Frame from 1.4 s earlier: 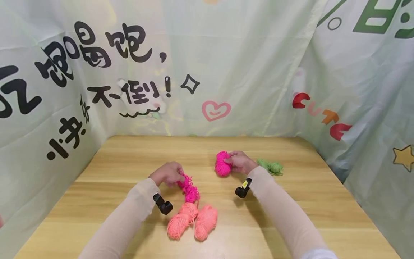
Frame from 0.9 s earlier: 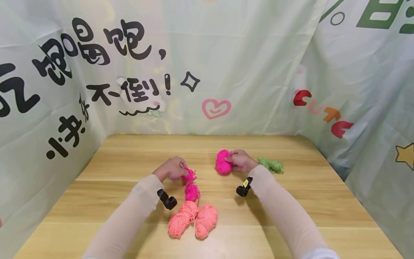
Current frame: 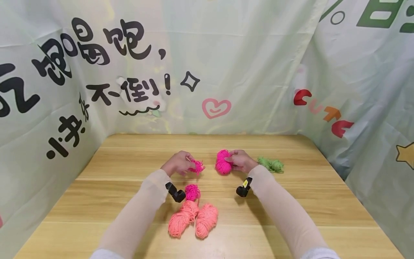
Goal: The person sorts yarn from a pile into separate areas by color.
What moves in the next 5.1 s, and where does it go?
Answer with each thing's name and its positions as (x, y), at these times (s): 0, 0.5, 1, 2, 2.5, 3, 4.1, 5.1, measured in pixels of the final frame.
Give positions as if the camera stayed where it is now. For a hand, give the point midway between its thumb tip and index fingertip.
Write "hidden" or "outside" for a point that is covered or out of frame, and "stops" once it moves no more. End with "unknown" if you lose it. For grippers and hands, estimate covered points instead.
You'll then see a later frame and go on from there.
small loose magenta yarn bundle: (197, 167) (201, 164) (205, 162) (210, 159) stops
left hand: (198, 166) (201, 162) (206, 162) (211, 160) (213, 160) (214, 161) (212, 159) (207, 157)
right hand: (229, 158) (230, 157) (230, 158) (230, 158) (230, 158) (230, 158) (233, 156) (237, 148)

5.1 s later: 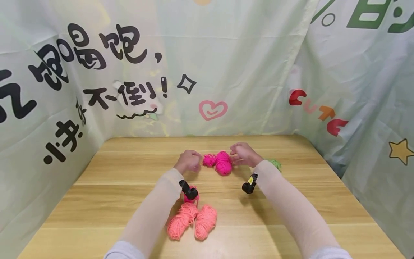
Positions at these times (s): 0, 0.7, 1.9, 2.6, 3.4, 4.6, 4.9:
small magenta yarn ball: (192, 196) (192, 196) (191, 195) (190, 195) (194, 179) (194, 163) (197, 161)
left hand: (205, 159) (201, 170) (196, 192) (197, 192) (200, 177) (197, 159) (199, 157)
right hand: (235, 149) (233, 151) (227, 158) (233, 154) (233, 157) stops

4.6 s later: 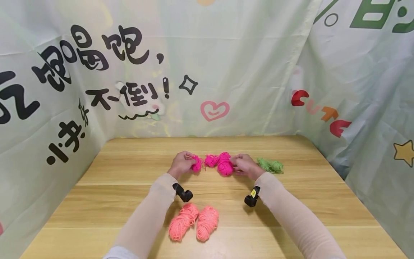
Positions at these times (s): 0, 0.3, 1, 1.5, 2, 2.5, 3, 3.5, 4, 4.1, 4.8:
left hand: (199, 160) (201, 158) (202, 156) (203, 158) (201, 157) (196, 157) (194, 165) (190, 178) (189, 196) (189, 199) (189, 212)
right hand: (234, 160) (234, 160) (234, 161) (235, 161) (236, 162) (237, 161) (235, 166) (228, 179) (219, 201) (217, 205) (212, 214)

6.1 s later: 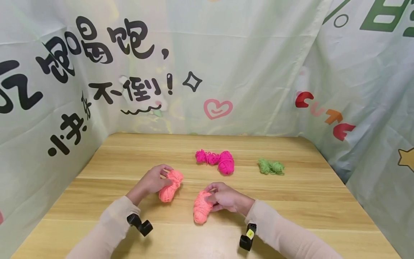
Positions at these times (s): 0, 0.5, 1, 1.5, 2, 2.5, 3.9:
coral yarn skein: (171, 186) (166, 176) (162, 170) (159, 167) (153, 164) stops
coral yarn skein: (202, 207) (205, 208) (203, 209) (203, 207) (200, 204) (197, 199) (182, 174)
left hand: (175, 177) (169, 168) (165, 162) (161, 160) (156, 158) (150, 159) (150, 158)
right hand: (207, 198) (207, 197) (206, 197) (204, 201) (202, 197) (199, 192) (185, 168)

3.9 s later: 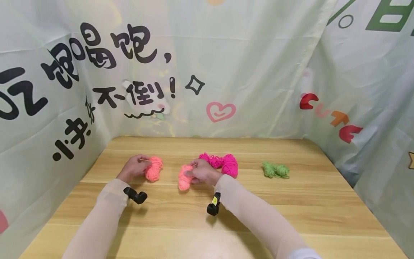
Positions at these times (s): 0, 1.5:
coral yarn skein: (186, 178) (166, 171)
right hand: (188, 171) (174, 167)

